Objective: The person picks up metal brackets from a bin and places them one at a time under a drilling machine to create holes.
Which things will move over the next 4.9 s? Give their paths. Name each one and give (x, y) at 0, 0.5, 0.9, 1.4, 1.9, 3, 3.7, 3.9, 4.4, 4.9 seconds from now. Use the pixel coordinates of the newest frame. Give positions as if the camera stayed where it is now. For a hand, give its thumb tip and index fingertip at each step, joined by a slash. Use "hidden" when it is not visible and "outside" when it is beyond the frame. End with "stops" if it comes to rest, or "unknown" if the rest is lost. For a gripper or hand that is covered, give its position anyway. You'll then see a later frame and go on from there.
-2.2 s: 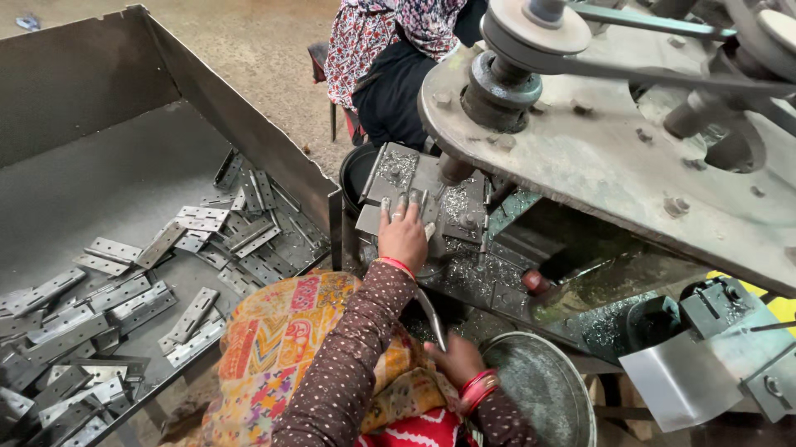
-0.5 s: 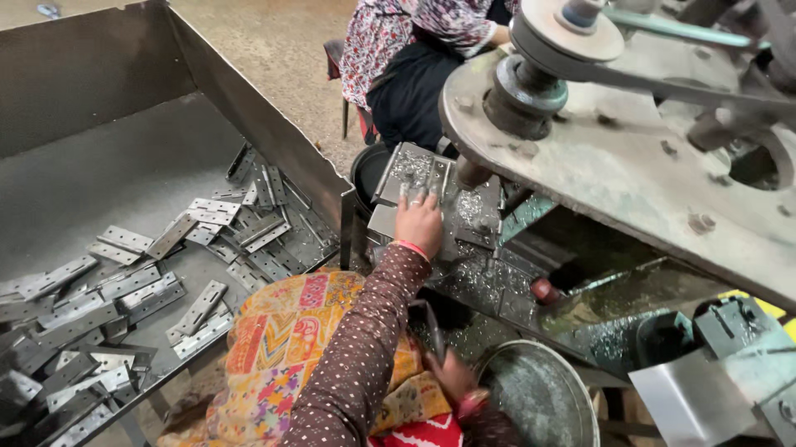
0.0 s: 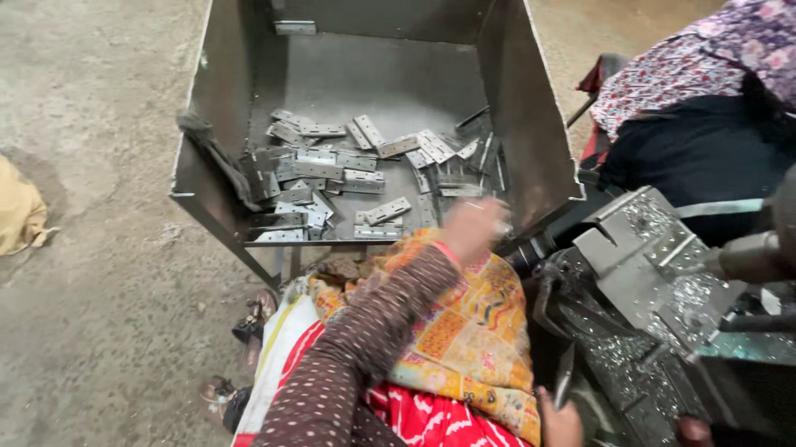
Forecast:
bent metal drill lever: (566, 370) (576, 382) (577, 385) (565, 362) (565, 371) (541, 368) (551, 370) (537, 370) (562, 369) (560, 367)
steel hinge bracket: (317, 171) (325, 175) (341, 163) (618, 253) (665, 274) (676, 270) (688, 261) (691, 253) (667, 294) (673, 275)
left hand: (495, 223)/(499, 212) (316, 176)/(324, 167) (332, 161)/(336, 156) (590, 250)/(591, 233) (640, 296)/(631, 280) (624, 288)/(628, 279) (637, 281)/(637, 277) (647, 276)/(646, 273) (618, 317)/(627, 302) (645, 300)/(661, 293)
right hand: (538, 382)/(547, 394) (543, 388)/(554, 396) (547, 393)/(561, 400) (547, 388)/(560, 404) (543, 388)/(558, 406) (521, 380)/(530, 386) (529, 390)/(538, 404) (519, 385)/(527, 395) (541, 385)/(547, 403) (541, 385)/(547, 396)

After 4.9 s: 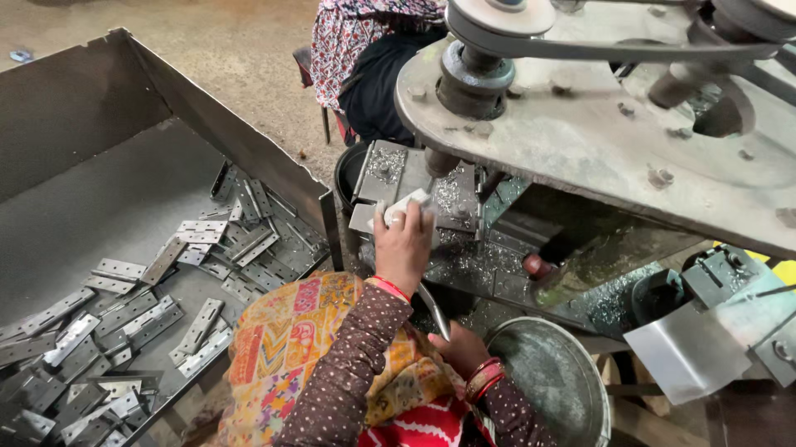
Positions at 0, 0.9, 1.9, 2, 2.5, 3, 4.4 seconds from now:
bent metal drill lever: (433, 309) (428, 318) (426, 324) (433, 320) (430, 319) (442, 302) (445, 305)
steel hinge bracket: (403, 209) (416, 202) (419, 183) (421, 181) (422, 172) (396, 189) hidden
left hand: (419, 229)/(421, 217) (415, 224)/(408, 217) (414, 215)/(414, 209) (415, 219)/(415, 212) (421, 211)/(421, 209) (401, 206)/(387, 184) (381, 248)/(393, 222)
right hand: (431, 335)/(443, 337) (424, 343)/(437, 338) (423, 345)/(438, 342) (424, 347)/(437, 344) (422, 344)/(433, 339) (443, 334)/(463, 340) (446, 336)/(461, 338)

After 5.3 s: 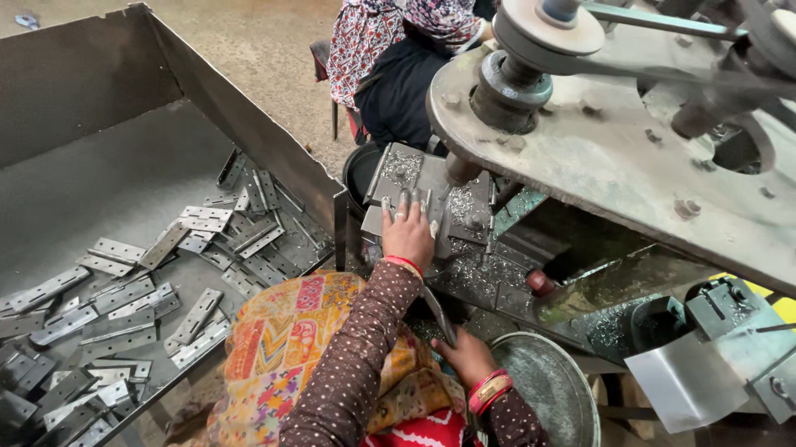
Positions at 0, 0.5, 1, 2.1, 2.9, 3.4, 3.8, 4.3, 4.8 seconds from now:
steel hinge bracket: (427, 209) (426, 209) (434, 204) (435, 184) (432, 251) (430, 224) (430, 220) (431, 206) (432, 198)
left hand: (431, 224)/(420, 212) (422, 232)/(419, 221) (428, 231)/(425, 217) (426, 221)/(427, 216) (425, 270)/(424, 257) (429, 245)/(436, 218) (432, 243)/(421, 221) (423, 233)/(421, 216) (425, 229)/(424, 218)
right hand: (435, 342)/(451, 336) (437, 347)/(454, 349) (435, 347)/(453, 342) (437, 351)/(454, 360) (432, 346)/(450, 352) (432, 345)/(447, 341) (432, 345)/(450, 351) (431, 349)/(449, 348) (428, 350)/(443, 352)

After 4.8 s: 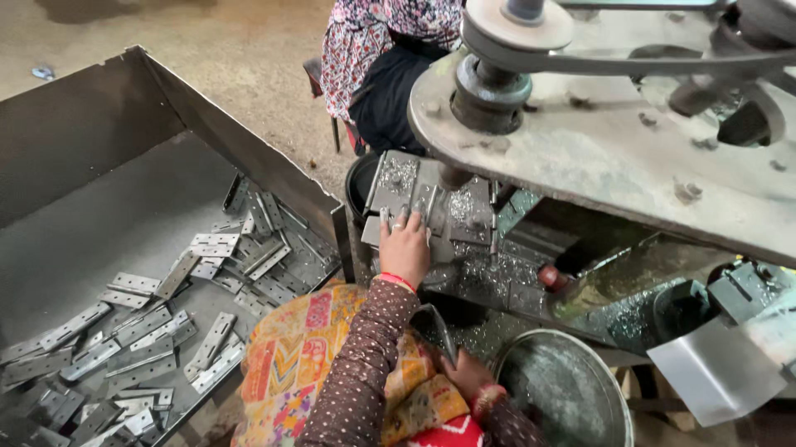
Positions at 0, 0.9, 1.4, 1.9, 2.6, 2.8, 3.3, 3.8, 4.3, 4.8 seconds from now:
bent metal drill lever: (442, 329) (435, 333) (452, 314) (459, 320) (449, 329) (448, 328) (447, 324) (444, 336) (438, 336) (445, 332)
steel hinge bracket: (428, 205) (424, 191) stops
steel hinge bracket: (141, 369) (141, 369) (141, 369) (142, 365) (218, 280) (337, 214) (427, 251) (430, 223) (430, 213) (430, 202)
left hand: (424, 236)/(422, 225) (420, 228)/(421, 222) (251, 340)/(229, 318) (140, 383)/(132, 346) (213, 318)/(204, 281) (337, 243)/(335, 234) (421, 289)/(412, 264) (424, 247)/(420, 236) (425, 237)/(423, 230) (425, 230)/(424, 225)
right hand: (439, 357)/(455, 358) (431, 358)/(445, 349) (456, 348)/(475, 354) (458, 351)/(477, 359) (450, 359)/(465, 357) (448, 357)/(467, 360) (447, 350)/(469, 351) (440, 363)/(458, 362) (439, 365)/(456, 360) (447, 366)/(464, 364)

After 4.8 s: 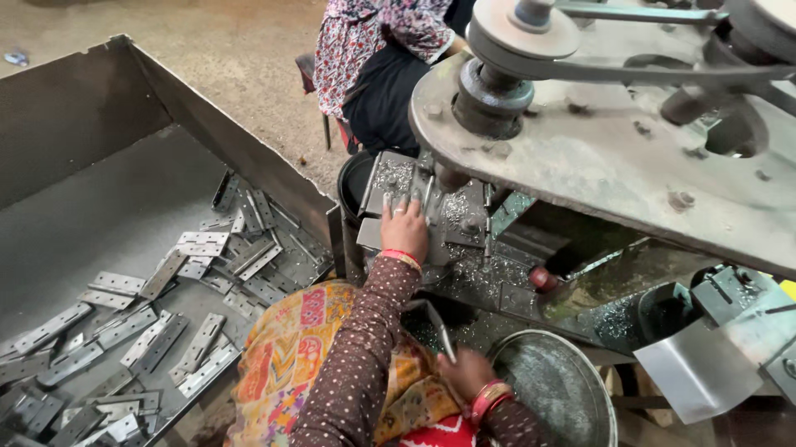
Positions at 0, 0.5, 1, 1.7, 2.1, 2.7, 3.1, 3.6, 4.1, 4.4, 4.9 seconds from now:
steel hinge bracket: (425, 196) (427, 186) (423, 219) (426, 226) (428, 226) (425, 220) (420, 215) (424, 220) (425, 217) (429, 215) (428, 208)
left hand: (419, 224)/(419, 219) (421, 221)/(422, 217) (423, 260)/(420, 242) (432, 243)/(425, 224) (440, 246)/(420, 226) (426, 238)/(419, 230) (419, 237)/(414, 225) (420, 238)/(414, 221) (421, 235)/(414, 220) (423, 240)/(421, 229) (424, 234)/(422, 226)
right hand: (439, 359)/(456, 357) (440, 361)/(455, 363) (439, 353)/(453, 357) (438, 347)/(451, 347) (441, 343)/(463, 342) (440, 349)/(457, 347) (435, 352)/(451, 348) (435, 358)/(447, 357) (431, 356)/(443, 353) (436, 349)/(452, 344) (434, 359)/(445, 357)

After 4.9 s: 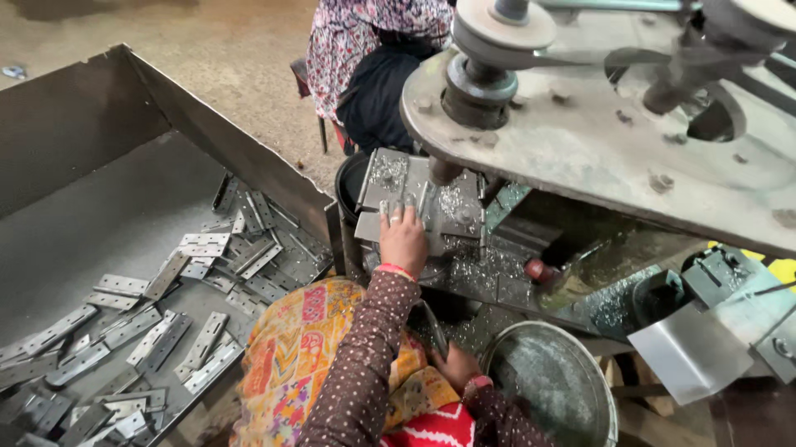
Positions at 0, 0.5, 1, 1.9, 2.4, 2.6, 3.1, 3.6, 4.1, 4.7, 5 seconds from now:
bent metal drill lever: (434, 328) (436, 332) (431, 330) (456, 292) (455, 298) (455, 299) (442, 307) (443, 305) (437, 325) (433, 324) (439, 317)
steel hinge bracket: (420, 202) (423, 193) (417, 181) hidden hidden hidden hidden hidden hidden hidden hidden
steel hinge bracket: (159, 340) (159, 340) (159, 340) (159, 340) (162, 326) (164, 326) (209, 308) (418, 226) (419, 210) (419, 206) (419, 201)
left hand: (417, 230)/(415, 222) (419, 231)/(416, 222) (420, 221)/(417, 211) (203, 327)/(200, 320) (177, 336)/(169, 329) (178, 335)/(168, 322) (215, 317)/(206, 294) (409, 255)/(404, 237) (412, 232)/(405, 215) stops
right hand: (432, 354)/(443, 352) (431, 354)/(442, 353) (430, 349)/(446, 348) (456, 325)/(477, 327) (438, 328)/(461, 329) (436, 327)/(459, 325) (441, 334)/(458, 325) (443, 331)/(462, 326) (436, 348)/(448, 347) (430, 350)/(444, 348) (442, 349)/(460, 349)

